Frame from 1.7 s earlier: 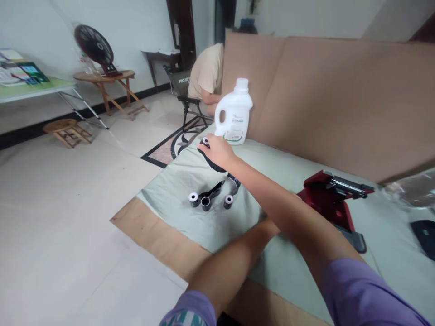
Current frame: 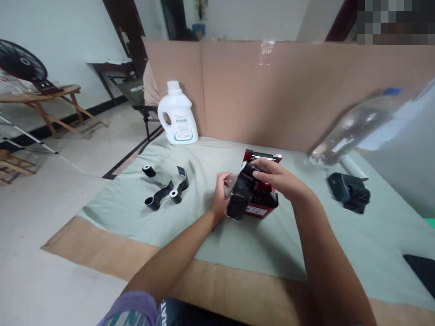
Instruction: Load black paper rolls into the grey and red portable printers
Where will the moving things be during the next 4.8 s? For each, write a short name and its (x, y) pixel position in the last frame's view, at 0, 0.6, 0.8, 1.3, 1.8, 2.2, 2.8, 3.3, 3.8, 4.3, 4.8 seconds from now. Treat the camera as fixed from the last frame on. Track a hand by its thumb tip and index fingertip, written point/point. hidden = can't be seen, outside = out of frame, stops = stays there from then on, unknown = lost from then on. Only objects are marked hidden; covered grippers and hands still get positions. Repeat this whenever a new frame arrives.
black paper roll with white end: (247, 172) (254, 183) (255, 182) (254, 188) (259, 185) hidden hidden hidden hidden hidden hidden
right hand: (252, 172)/(249, 170) (263, 183)/(255, 184) (263, 183)/(257, 185) (257, 181)/(254, 186) (285, 158)/(281, 156) (277, 183)/(279, 178) (274, 189)/(273, 175) (276, 189)/(271, 180) (274, 191)/(270, 179) (276, 190)/(271, 181) (277, 195)/(272, 189)

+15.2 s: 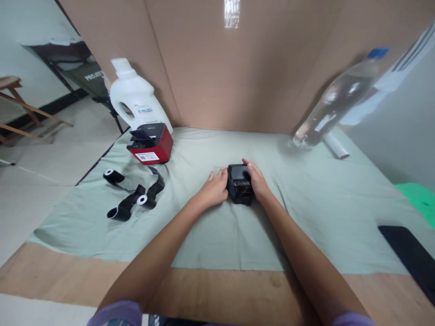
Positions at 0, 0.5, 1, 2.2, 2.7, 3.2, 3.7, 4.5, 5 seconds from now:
dark grey portable printer: (240, 182) (235, 191) stops
left hand: (224, 191)/(228, 169) (217, 198)/(225, 176) (218, 197)/(225, 178) (217, 196)/(223, 183) (216, 197)/(224, 183) (216, 197)/(224, 183) (216, 196)/(223, 185) (216, 192)/(222, 172) (221, 189)/(227, 170)
right hand: (248, 162)/(241, 159) (247, 172)/(240, 165) (250, 175)/(245, 166) (245, 182)/(252, 167) unknown

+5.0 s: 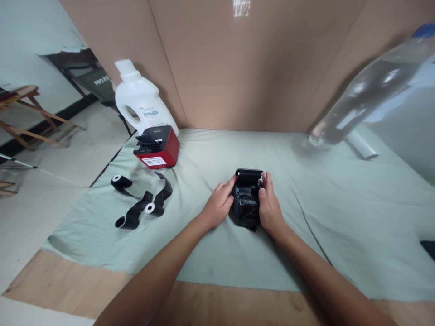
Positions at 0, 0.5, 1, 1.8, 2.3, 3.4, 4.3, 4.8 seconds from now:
black paper roll with white end: (246, 191) (246, 191) (247, 187) (238, 174) (198, 181) (196, 181) (199, 179) (196, 183)
left hand: (232, 195)/(237, 175) (233, 192)/(236, 175) (234, 193)/(236, 177) (205, 182)/(208, 168) (196, 188)/(194, 176) (199, 186)/(188, 170) (197, 185)/(197, 179) (197, 186)/(192, 184)
right hand: (260, 188)/(266, 171) (258, 186)/(260, 172) (258, 183)/(254, 183) (241, 180)/(245, 173) (196, 188)/(196, 185) (202, 183)/(191, 178) (206, 180)/(199, 178) (197, 186)/(188, 176)

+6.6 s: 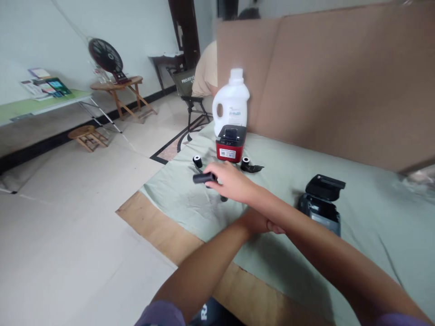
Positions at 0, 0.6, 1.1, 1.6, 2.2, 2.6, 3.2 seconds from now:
dark grey portable printer: (321, 208) (321, 208) (327, 217) (324, 214) (321, 219) (320, 218) (361, 209)
thin black paper roll: (203, 178) (340, 203) (320, 206) hidden hidden hidden hidden
left hand: (295, 224)/(290, 217) (292, 217)/(290, 204) (312, 236)/(316, 215) (315, 233)/(319, 221) (315, 235)/(319, 224) (312, 235)/(319, 223) (323, 272)/(327, 268)
right hand: (211, 182)/(210, 179) (340, 205)/(331, 202) (326, 205)/(315, 203) (342, 191)/(333, 179) (327, 212)/(313, 195) (325, 211)/(316, 195) (359, 220)/(364, 196)

